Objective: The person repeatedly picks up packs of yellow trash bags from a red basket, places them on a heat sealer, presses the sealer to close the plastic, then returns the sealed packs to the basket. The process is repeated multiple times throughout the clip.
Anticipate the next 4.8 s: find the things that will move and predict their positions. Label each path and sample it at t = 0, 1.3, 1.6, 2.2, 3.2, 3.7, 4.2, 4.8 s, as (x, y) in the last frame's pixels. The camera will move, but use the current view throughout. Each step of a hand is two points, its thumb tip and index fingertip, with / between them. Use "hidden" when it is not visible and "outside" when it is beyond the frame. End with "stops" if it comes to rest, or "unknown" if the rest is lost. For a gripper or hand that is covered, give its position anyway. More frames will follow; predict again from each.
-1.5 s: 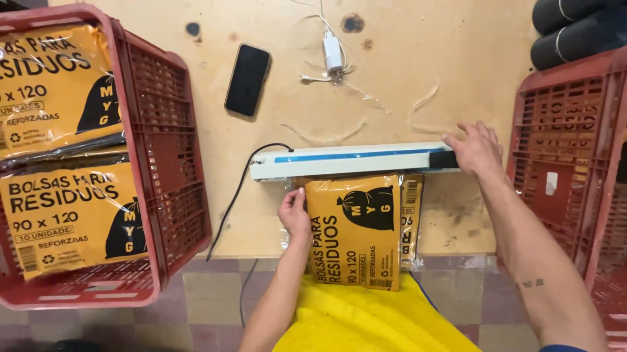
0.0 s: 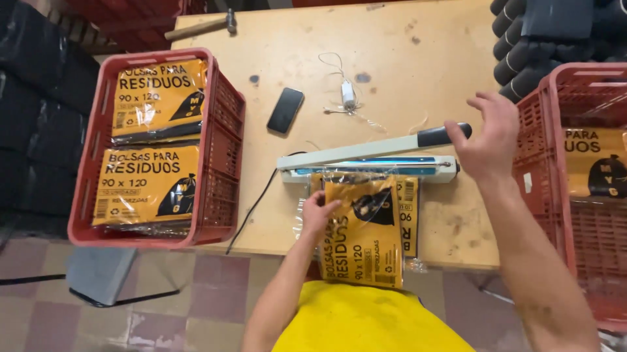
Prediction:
yellow pack of trash bags: (361, 231) (145, 273) (102, 267) (116, 177) (145, 156) stops
yellow pack of trash bags: (596, 162) (596, 162) (596, 162) (596, 162) (596, 162) (558, 160) (584, 145) (621, 238)
left hand: (341, 202)/(337, 196) (138, 281)/(131, 272) (50, 253)/(44, 238) (99, 199)/(90, 186) (272, 225)/(269, 212) unknown
right hand: (449, 120)/(468, 103) (237, 283)/(217, 243) (202, 250)/(208, 244) (177, 161)/(179, 155) (548, 229)/(554, 235) (555, 176)/(552, 195) (579, 149)/(579, 161) outside/(587, 275)

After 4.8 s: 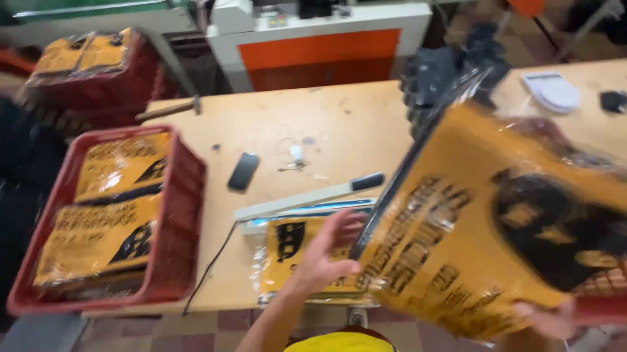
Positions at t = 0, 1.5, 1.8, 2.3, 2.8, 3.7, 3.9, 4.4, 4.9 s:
yellow pack of trash bags: (485, 220) (301, 261) (308, 259) (309, 252) (308, 252) (308, 244) (309, 246) (313, 252) (309, 265)
white heat sealer with black handle: (309, 203) (309, 203) (309, 203) (309, 203) (323, 216) (315, 213) stops
left hand: (361, 266)/(362, 210) (269, 238)/(276, 240) (273, 237)/(278, 243) (279, 233)/(277, 236) (275, 234)/(277, 236) (275, 232)/(277, 236) (276, 232)/(278, 236) (280, 233)/(280, 237) (291, 241)/(285, 239)
right hand: (558, 297)/(503, 272) (338, 232)/(346, 230) (343, 219)/(343, 219) (357, 216)/(359, 215) (373, 175)/(388, 168) (363, 181)/(375, 176) (363, 182)/(376, 178) (363, 180)/(375, 179) (374, 165)/(384, 163)

